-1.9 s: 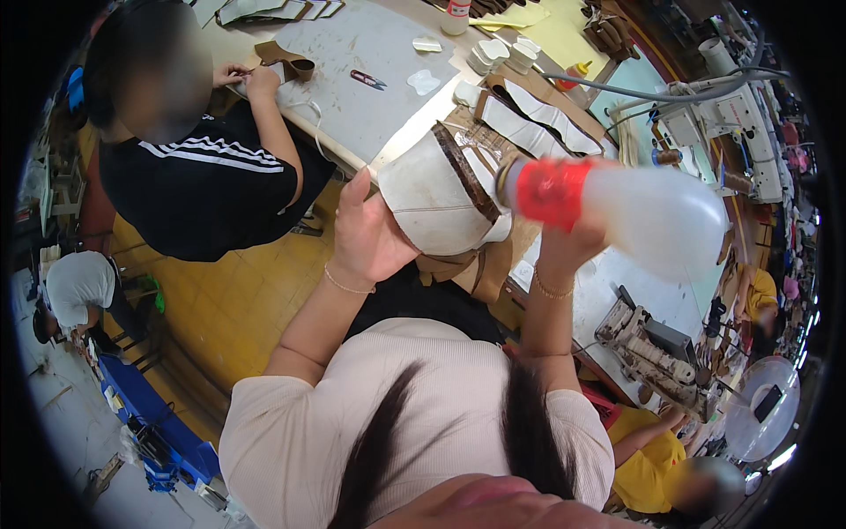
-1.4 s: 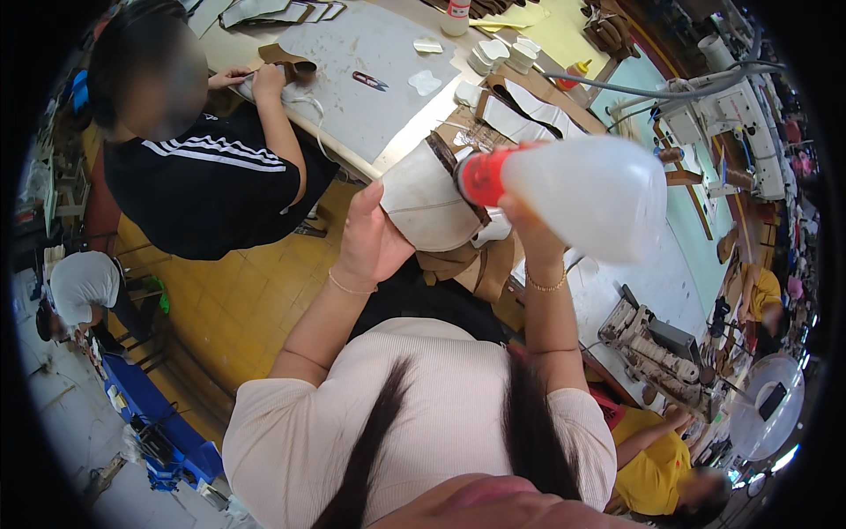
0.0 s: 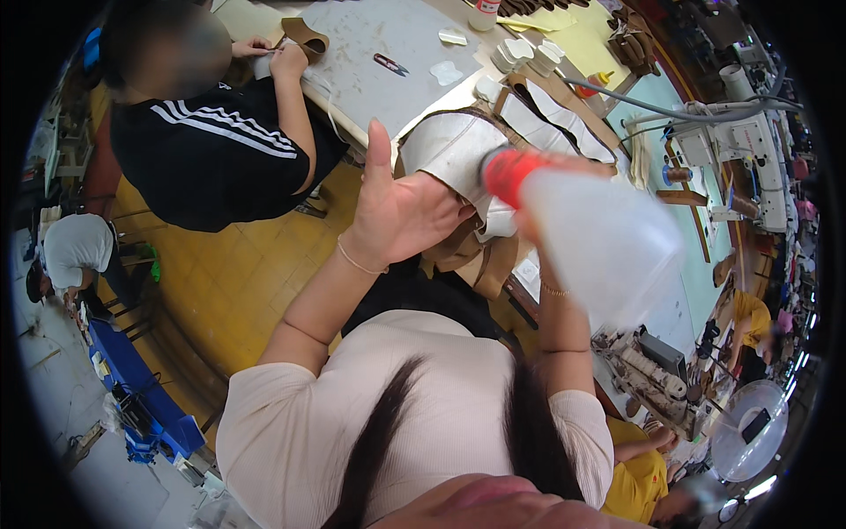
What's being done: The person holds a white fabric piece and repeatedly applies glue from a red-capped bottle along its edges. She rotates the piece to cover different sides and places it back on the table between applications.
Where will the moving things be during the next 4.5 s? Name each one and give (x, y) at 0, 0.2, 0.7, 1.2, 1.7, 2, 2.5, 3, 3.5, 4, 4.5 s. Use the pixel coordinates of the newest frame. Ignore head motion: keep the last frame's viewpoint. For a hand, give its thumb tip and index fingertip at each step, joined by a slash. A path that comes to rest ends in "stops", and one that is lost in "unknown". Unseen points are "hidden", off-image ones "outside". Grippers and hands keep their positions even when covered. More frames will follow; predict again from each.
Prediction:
translucent glue bottle with red neck: (582, 229) (572, 231) (660, 174) (628, 180) (628, 212) (637, 178) (601, 198) (559, 196) (560, 239) (610, 164) (622, 173)
white fabric piece with brown edging: (452, 152) (455, 145) (473, 172) (472, 174) (456, 186) (447, 193) (449, 177) (447, 161) (477, 138) (473, 157) (445, 158)
left hand: (362, 122)/(501, 147) (375, 126)/(516, 156) (354, 132)/(468, 143) (366, 120)/(469, 134) (399, 156)/(461, 153) (451, 265)/(466, 183) (439, 226)/(462, 159) (445, 212)/(441, 203) (387, 112)/(511, 143) (357, 109)/(492, 123) (345, 113)/(466, 125)
right hand: (496, 212)/(522, 168) (498, 189)/(540, 138) (596, 156)/(625, 141) (575, 167)/(612, 150) (560, 199)/(603, 155) (576, 172)/(596, 153) (542, 175)/(576, 148) (493, 183)/(521, 145) (484, 206)/(517, 160) (557, 143)/(577, 128) (559, 147)/(603, 127)

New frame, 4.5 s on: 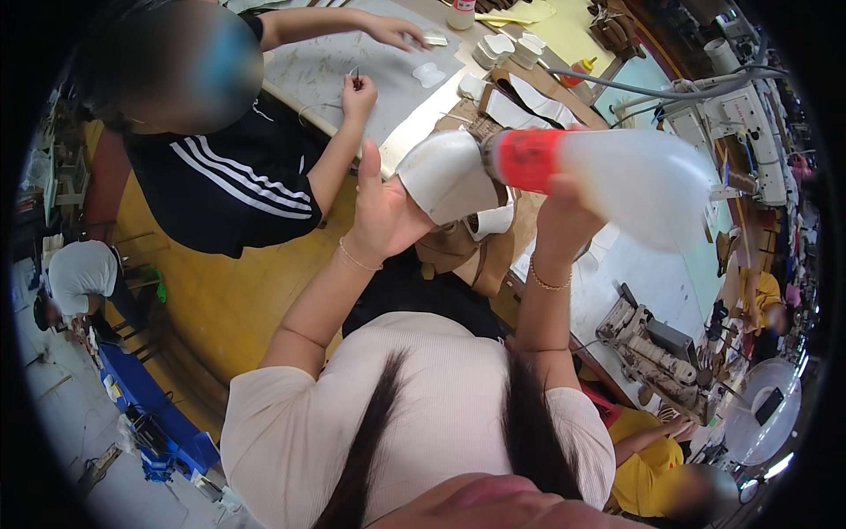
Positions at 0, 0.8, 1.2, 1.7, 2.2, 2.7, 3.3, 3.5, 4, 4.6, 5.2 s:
translucent glue bottle with red neck: (603, 176) (602, 140) (604, 155) (576, 185) (613, 191) (617, 205) (632, 201) (636, 224) (599, 239) (604, 200) (602, 215)
white fabric piece with brown edging: (446, 175) (447, 155) (460, 149) (457, 171) (465, 178) (470, 184) (466, 189) (466, 187) (472, 184) (486, 175) (480, 170)
left hand: (353, 141)/(462, 142) (342, 118)/(463, 127) (356, 116)/(472, 120) (382, 138)/(469, 141) (377, 141)/(466, 143) (390, 148)/(470, 149) (396, 140)/(474, 141) (398, 142)/(474, 143) (405, 142)/(485, 145) (419, 143)/(508, 152) unknown
right hand: (544, 160)/(583, 136) (539, 115)/(556, 108) (544, 146)/(558, 126) (525, 159)/(558, 133) (582, 182)/(599, 160) (577, 203)/(610, 170) (598, 178)/(626, 165) (602, 219)/(635, 182) (541, 237)/(584, 190) (536, 192)/(558, 166) (541, 207)/(565, 174)

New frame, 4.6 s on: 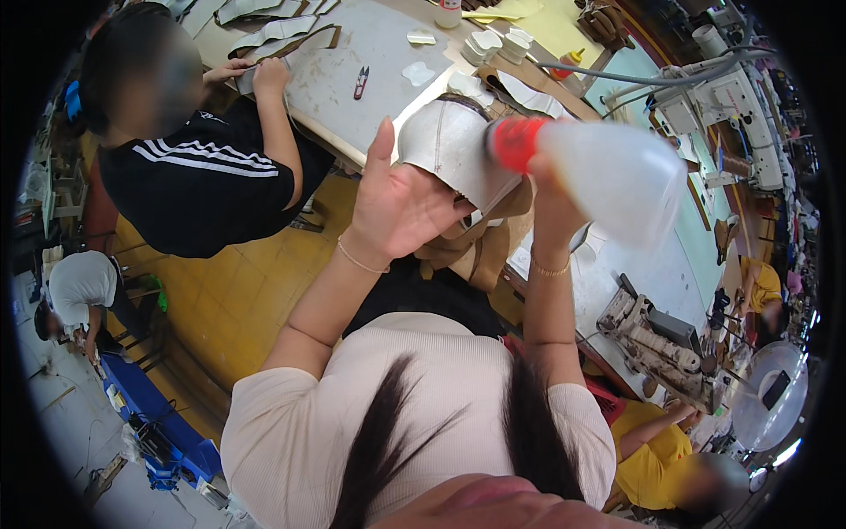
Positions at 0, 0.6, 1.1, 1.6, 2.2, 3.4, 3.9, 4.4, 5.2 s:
translucent glue bottle with red neck: (588, 169) (587, 187) (593, 215) (599, 183) (600, 184) (518, 170) (645, 126) (515, 99) (523, 175)
white fabric piece with brown edging: (452, 149) (446, 142) (441, 136) (442, 143) (436, 158) (405, 130) (470, 51) (420, 73) (416, 100)
white fabric piece with brown edging: (483, 215) (483, 215) (483, 215) (483, 215) (483, 215) (483, 215) (483, 215) (483, 215) (469, 196)
right hand: (509, 164)/(534, 136) (516, 181)/(543, 144) (507, 204)/(545, 156) (543, 161)/(577, 148) (538, 180)/(584, 149) (520, 194)/(493, 145) (675, 156)/(607, 106) (512, 94)/(502, 100) (531, 168)/(504, 168)

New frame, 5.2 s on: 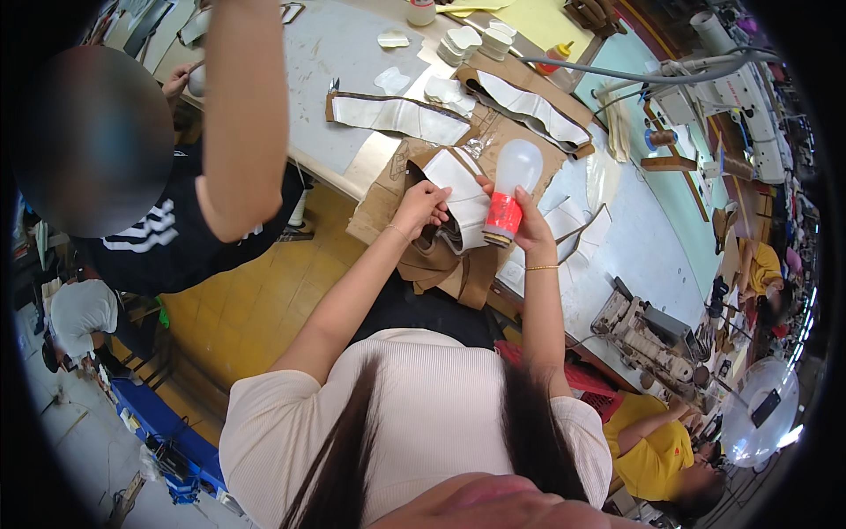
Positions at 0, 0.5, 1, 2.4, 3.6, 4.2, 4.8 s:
translucent glue bottle with red neck: (510, 192) (508, 203) (544, 194) (585, 241) (543, 341) (529, 256) (560, 275)
white fabric piece with brown edging: (456, 196) (450, 186) (429, 201) (444, 195) (432, 161) (404, 211) (420, 209)
left hand: (450, 187)/(441, 197) (440, 186)/(442, 173) (397, 222)/(411, 196) (359, 228)/(427, 203) (308, 204)/(425, 179) (330, 200)/(404, 186) (337, 204)/(426, 187)
right hand: (519, 186)/(490, 184) (519, 195)/(486, 185) (547, 198)/(517, 174) (496, 239)/(539, 182) (477, 316)/(512, 257) (457, 252)/(486, 215) (464, 257)/(527, 189)

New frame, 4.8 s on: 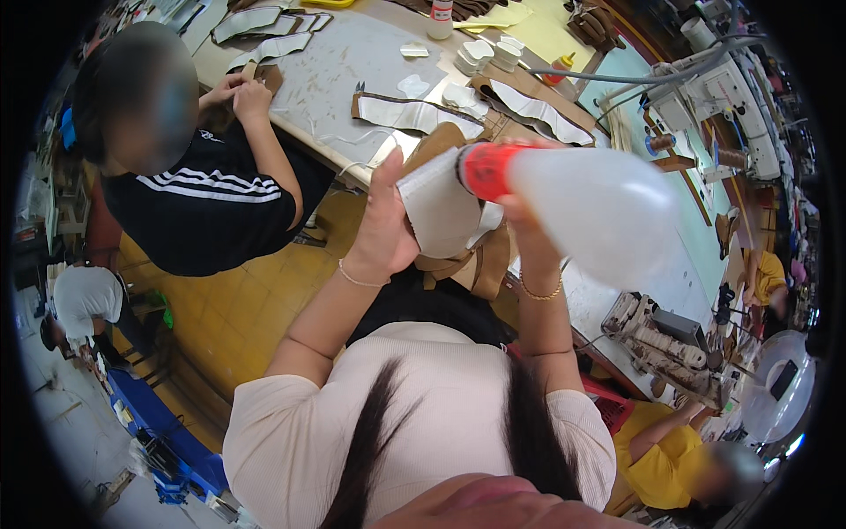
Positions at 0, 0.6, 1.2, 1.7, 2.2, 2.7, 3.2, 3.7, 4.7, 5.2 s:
translucent glue bottle with red neck: (568, 198) (542, 182) (580, 164) (565, 177) (510, 192) (561, 125) (558, 184) (546, 183) (610, 173) (504, 191)
white fabric piece with brown edging: (440, 201) (415, 173) (397, 186) (400, 179) (413, 149) (428, 159) (405, 161) (391, 143) (399, 196) (396, 176)
left hand: (384, 145)/(454, 146) (342, 141)/(418, 136) (328, 155)/(397, 146) (334, 160)/(399, 150) (336, 140)/(447, 150) (328, 144)/(451, 147) (300, 152)/(434, 137) (286, 149)/(423, 124) (328, 149)/(420, 145) (343, 182)/(407, 158)
right hand: (489, 184)/(535, 133) (465, 186)/(509, 129) (531, 148)/(560, 127) (490, 160)/(524, 127) (440, 194)/(470, 144) (495, 129)/(524, 99) (463, 178)/(479, 149) (452, 212)/(478, 159) (555, 153)/(582, 136) (434, 199)/(459, 157)

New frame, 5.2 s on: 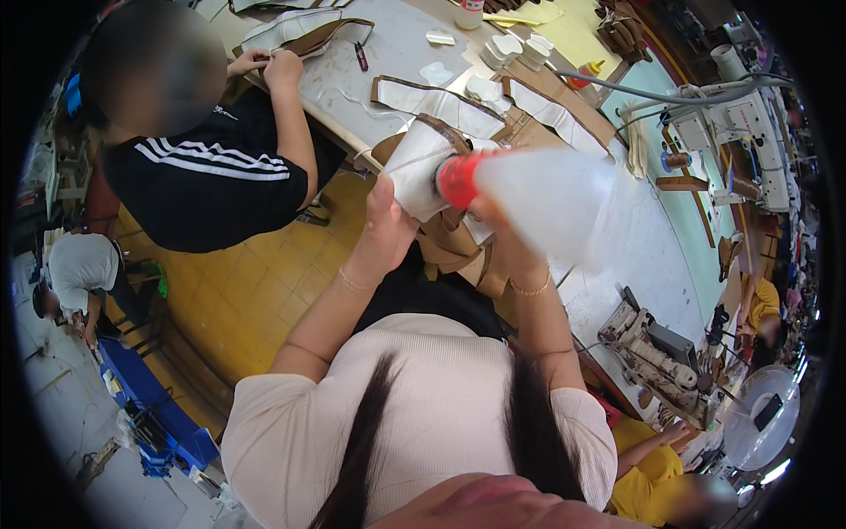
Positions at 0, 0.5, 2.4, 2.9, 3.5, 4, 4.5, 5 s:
translucent glue bottle with red neck: (534, 198) (593, 191) (577, 242) (569, 253) (644, 168) (650, 200) (558, 205) (568, 214)
white fabric piece with brown edging: (422, 167) (451, 182) (464, 149) (470, 146) (473, 175) (452, 176) (460, 142) (473, 131)
left hand: (366, 169)/(433, 148) (392, 177)/(451, 166) (364, 120)/(493, 126) (370, 116)/(493, 127) (360, 120)/(478, 134) (371, 138)/(454, 138) (381, 123)/(488, 135) (400, 114)/(509, 135)
right hand: (462, 197)/(492, 156) (530, 183)/(559, 159) (515, 200)/(545, 165) (522, 226)/(549, 170) (580, 152)/(608, 141) (630, 191)/(639, 169) (504, 190)/(529, 148) (522, 192)/(528, 156)

